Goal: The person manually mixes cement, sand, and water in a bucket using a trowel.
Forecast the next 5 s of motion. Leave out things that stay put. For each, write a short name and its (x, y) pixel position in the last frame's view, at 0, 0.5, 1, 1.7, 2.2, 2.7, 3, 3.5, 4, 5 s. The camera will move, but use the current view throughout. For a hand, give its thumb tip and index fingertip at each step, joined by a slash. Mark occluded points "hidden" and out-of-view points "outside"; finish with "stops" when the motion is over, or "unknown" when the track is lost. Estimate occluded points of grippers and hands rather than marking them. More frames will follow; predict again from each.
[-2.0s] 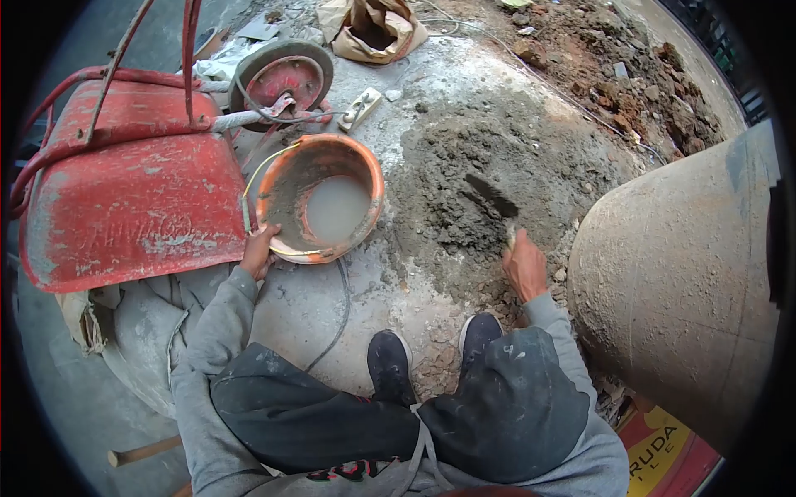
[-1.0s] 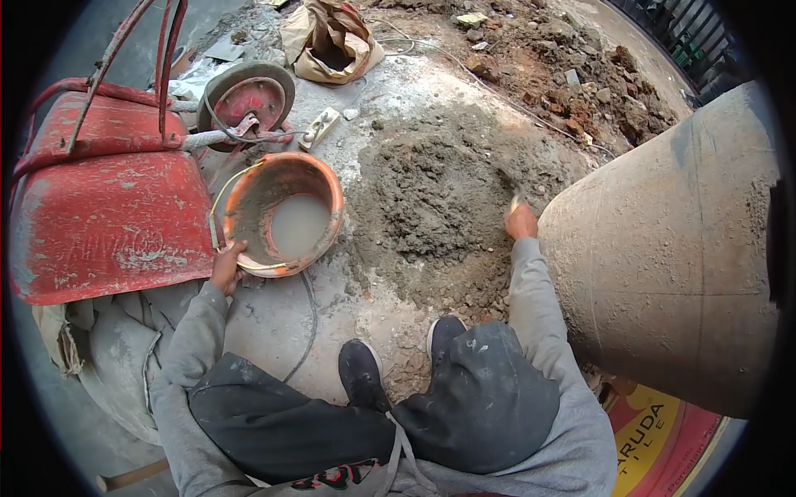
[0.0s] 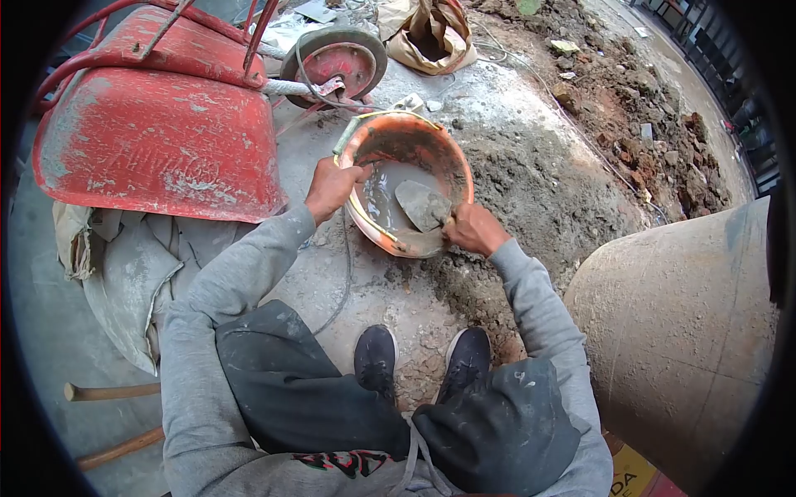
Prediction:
orange plastic bucket: (404, 185) (403, 185) (370, 174) (368, 176) stops
wooden-handled trowel: (435, 215) (459, 216) (495, 290) (510, 217) (480, 254) (455, 229) (465, 244) (461, 210) (482, 252) (487, 268)
left hand: (360, 173)/(362, 172) (360, 173)/(356, 174) (327, 176)/(327, 175) (321, 179)/(321, 180) (316, 183)/(314, 183) (315, 183)/(315, 183) (311, 186)/(311, 186) (311, 188)/(310, 187) (310, 183)/(310, 181) (310, 181)/(311, 177)
right hand: (451, 224)/(459, 219) (475, 248)/(479, 242) (512, 297)/(510, 304) (511, 257)/(516, 250) (490, 262)/(484, 269) (463, 235)/(459, 246) (475, 252)/(466, 263) (465, 213)/(452, 220) (484, 259)/(487, 278) (493, 278)/(494, 284)

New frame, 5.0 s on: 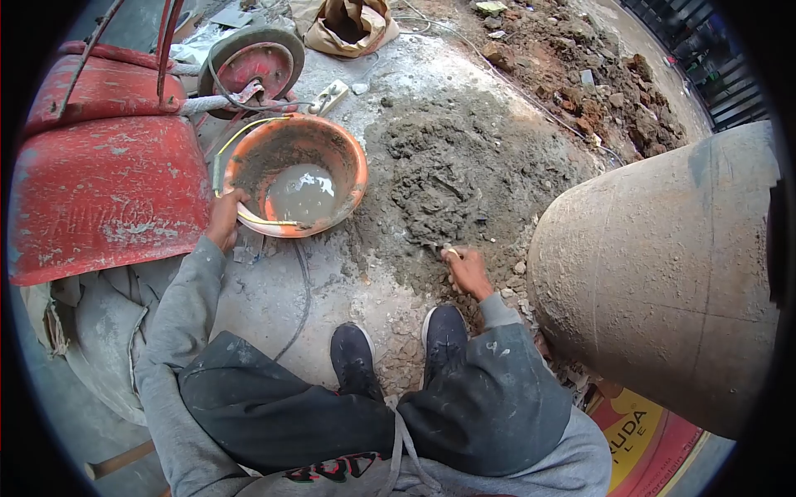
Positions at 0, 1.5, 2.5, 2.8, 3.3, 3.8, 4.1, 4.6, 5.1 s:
wooden-handled trowel: (442, 244) (483, 199) (484, 214) (482, 182) (414, 243) (451, 198) (479, 177) (458, 193) (474, 196)
right hand: (450, 253)/(452, 257) (488, 215)/(495, 208) (480, 232)/(488, 225) (482, 221)/(490, 209) (431, 247)/(431, 258) (450, 223)/(460, 209) (478, 216)/(487, 201) (458, 231)/(463, 223) (473, 224)/(480, 217)

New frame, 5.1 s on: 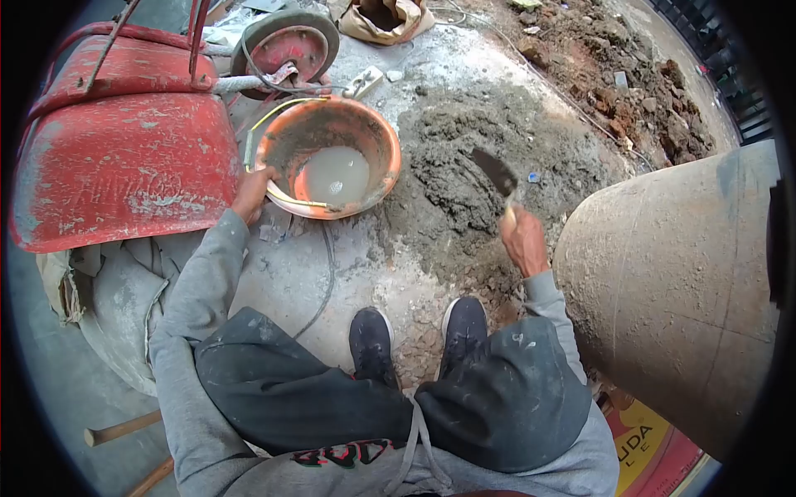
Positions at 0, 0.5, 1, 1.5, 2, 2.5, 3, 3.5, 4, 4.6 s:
orange plastic bucket: (327, 159) (329, 156) (333, 155) (335, 154) (336, 154) (336, 153) (337, 154) (343, 153) (386, 131) (369, 110)
wooden-handled trowel: (505, 189) (497, 177) (462, 171) (494, 153) (481, 154) (484, 173) (516, 147) (497, 204) (503, 217) (482, 205)
left hand: (276, 174)/(273, 173) (279, 166)/(276, 168) (282, 164)/(280, 168) (287, 163)/(285, 168) (286, 161)/(286, 165) (285, 160)/(285, 164) (287, 162)/(286, 164) (297, 158)/(295, 160) (346, 108)/(344, 106) (317, 102)/(313, 106)
right hand: (503, 216)/(509, 211) (506, 192)/(511, 190) (483, 183)/(485, 182) (513, 171)/(514, 174) (494, 174)/(495, 176) (503, 182)/(505, 184) (528, 167)/(529, 171) (500, 211)/(504, 216) (506, 239)/(507, 237) (495, 219)/(483, 220)

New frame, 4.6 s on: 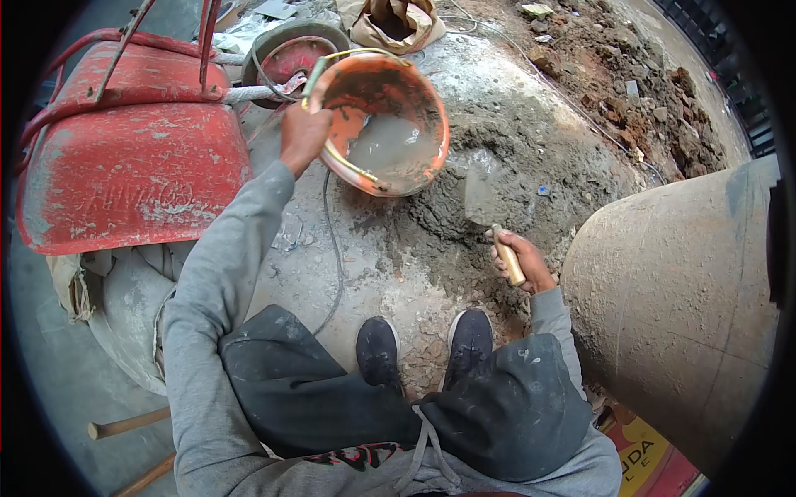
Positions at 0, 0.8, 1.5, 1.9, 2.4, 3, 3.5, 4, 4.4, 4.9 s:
orange plastic bucket: (378, 124) (445, 116) (480, 55) (342, 179) (366, 188) (374, 189) (364, 184) (372, 182) (373, 183) (365, 188)
wooden-handled trowel: (490, 220) (419, 303) (466, 271) (517, 252) (501, 222) (419, 201) (528, 212) (501, 207) (410, 192) (485, 239)
left hand: (326, 116)/(323, 119) (407, 82)/(409, 75) (445, 9)/(438, 6) (285, 150)/(287, 151) (311, 169)/(310, 168) (327, 161)/(324, 159) (313, 156)/(312, 159) (324, 143)/(325, 149) (325, 142)/(327, 147) (314, 153)/(316, 157)
right hand: (502, 235)/(490, 235) (424, 317)/(433, 322) (479, 301)/(479, 292) (520, 257)/(522, 257) (508, 236)/(503, 237) (443, 240)/(445, 217) (537, 215)/(539, 216) (506, 221)/(504, 214) (441, 232)/(443, 208) (489, 246)/(487, 246)

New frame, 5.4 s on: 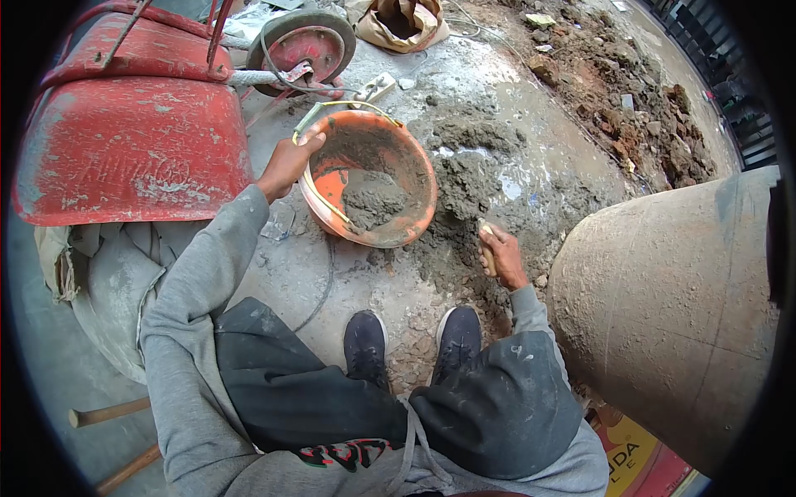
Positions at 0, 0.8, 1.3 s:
wooden-handled trowel: (476, 217) (493, 241) (467, 219)
left hand: (321, 136)/(319, 143) (302, 146)/(303, 147) (310, 141)/(310, 143)
right hand: (483, 231)/(480, 223) (486, 254)/(488, 251) (470, 224)/(465, 228)

